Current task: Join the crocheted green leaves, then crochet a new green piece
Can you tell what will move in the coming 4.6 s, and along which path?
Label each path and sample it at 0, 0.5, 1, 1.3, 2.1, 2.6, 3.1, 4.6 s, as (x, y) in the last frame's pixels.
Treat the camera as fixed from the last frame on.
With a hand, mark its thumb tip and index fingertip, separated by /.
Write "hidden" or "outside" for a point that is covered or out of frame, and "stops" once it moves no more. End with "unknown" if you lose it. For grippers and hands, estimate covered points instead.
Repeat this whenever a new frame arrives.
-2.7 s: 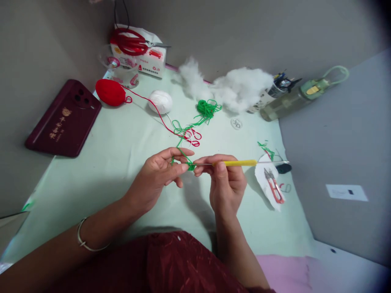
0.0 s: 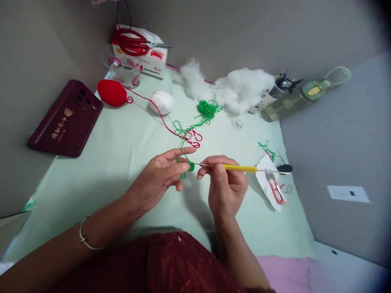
yellow-handled crochet hook: (240, 168) (242, 170) (235, 162) (237, 176) (217, 189) (232, 168) (231, 157) (229, 172)
right hand: (217, 164)/(207, 163) (216, 164)/(207, 162) (219, 161)/(209, 162) (214, 170)/(204, 165) (198, 172)/(190, 163) (208, 164)/(201, 160) (221, 155)/(212, 160) (209, 164)/(200, 162)

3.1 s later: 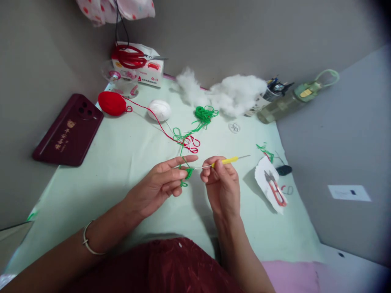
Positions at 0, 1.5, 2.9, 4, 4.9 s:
yellow-handled crochet hook: (227, 161) (224, 176) (235, 175) (194, 218) outside
small green crocheted piece: (188, 173) (189, 175) (188, 173) (189, 182) (167, 245)
left hand: (192, 172)/(197, 159) (193, 172)/(195, 156) (191, 173)/(193, 160) (191, 184)/(193, 162) (169, 252)/(167, 223)
right hand: (217, 159)/(209, 164) (205, 169)/(197, 168) (213, 170)/(202, 169) (191, 192)/(180, 192) (148, 143)/(136, 126)

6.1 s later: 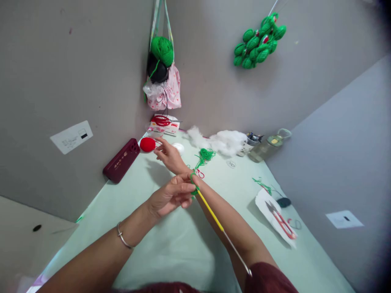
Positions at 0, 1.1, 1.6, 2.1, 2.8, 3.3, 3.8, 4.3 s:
yellow-handled crochet hook: (211, 210) outside outside (318, 279) (301, 275) (301, 283) (294, 267) (279, 259)
small green crocheted piece: (195, 190) (238, 253) (250, 259) (253, 257) (251, 260) (248, 262) (241, 264) (232, 254)
left hand: (197, 187)/(195, 186) (247, 252)/(236, 218) (258, 259)/(238, 212) (263, 256)/(250, 223) (256, 259)/(253, 235) (262, 269)/(245, 223) (253, 268)/(246, 237) (235, 253)/(231, 229)
right hand: (156, 152)/(153, 140) (245, 256)/(246, 253) (255, 261)/(254, 257) (295, 263)/(283, 262) (274, 260)/(260, 257) (269, 266)/(262, 259) (276, 261)/(264, 263) (262, 252)/(252, 253)

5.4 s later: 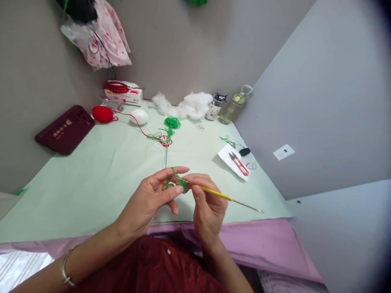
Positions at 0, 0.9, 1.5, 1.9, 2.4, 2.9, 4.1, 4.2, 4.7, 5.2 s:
yellow-handled crochet hook: (216, 194) (218, 176) (196, 221) (189, 224) (195, 201) (204, 182) (205, 179) (206, 182) (207, 185) (204, 178)
small green crocheted piece: (183, 186) (178, 183) (169, 180) (167, 180) (161, 181) (161, 182) (164, 185) stops
left hand: (187, 186)/(188, 169) (180, 180)/(183, 168) (172, 180)/(172, 162) (170, 179)/(169, 162) (162, 181)/(164, 165) (163, 178)/(168, 163) (163, 182)/(170, 171) (163, 183)/(169, 172) stops
right hand: (195, 184)/(187, 184) (203, 175)/(194, 178) (179, 195)/(168, 191) (174, 196)/(163, 190) (176, 191)/(165, 189) (186, 180)/(176, 181) (189, 179)/(179, 180) (188, 181)/(177, 182) (188, 183)/(176, 182) (191, 178)/(181, 179)

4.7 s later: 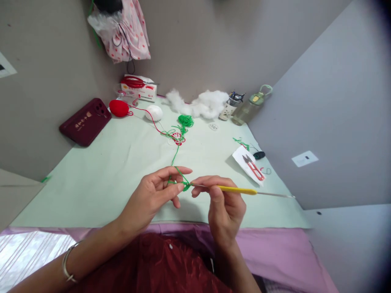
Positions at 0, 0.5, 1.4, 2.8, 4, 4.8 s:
yellow-handled crochet hook: (236, 190) (231, 182) (227, 213) (221, 183) (223, 214) (230, 210)
right hand: (213, 186)/(202, 184) (215, 180)/(205, 181) (200, 197)/(190, 193) (200, 179)/(193, 177) (200, 198)/(189, 194) (202, 195)/(193, 193)

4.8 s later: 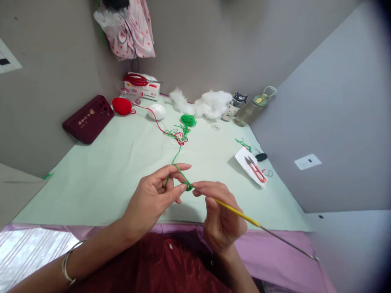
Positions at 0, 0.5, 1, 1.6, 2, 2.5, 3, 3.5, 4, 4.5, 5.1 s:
yellow-handled crochet hook: (236, 212) (214, 239) (205, 230) (228, 191) (222, 205) (230, 186) (238, 195) (221, 223) (235, 190) (213, 213) (227, 185)
right hand: (208, 196)/(199, 194) (193, 203)/(186, 195) (193, 198)/(183, 192) (207, 185)/(199, 186) (201, 189)/(194, 184) (208, 181)/(202, 181) (215, 188)/(205, 186) (198, 197)/(191, 189) (214, 185)/(206, 186) (192, 190)/(190, 184) (212, 182)/(203, 182)

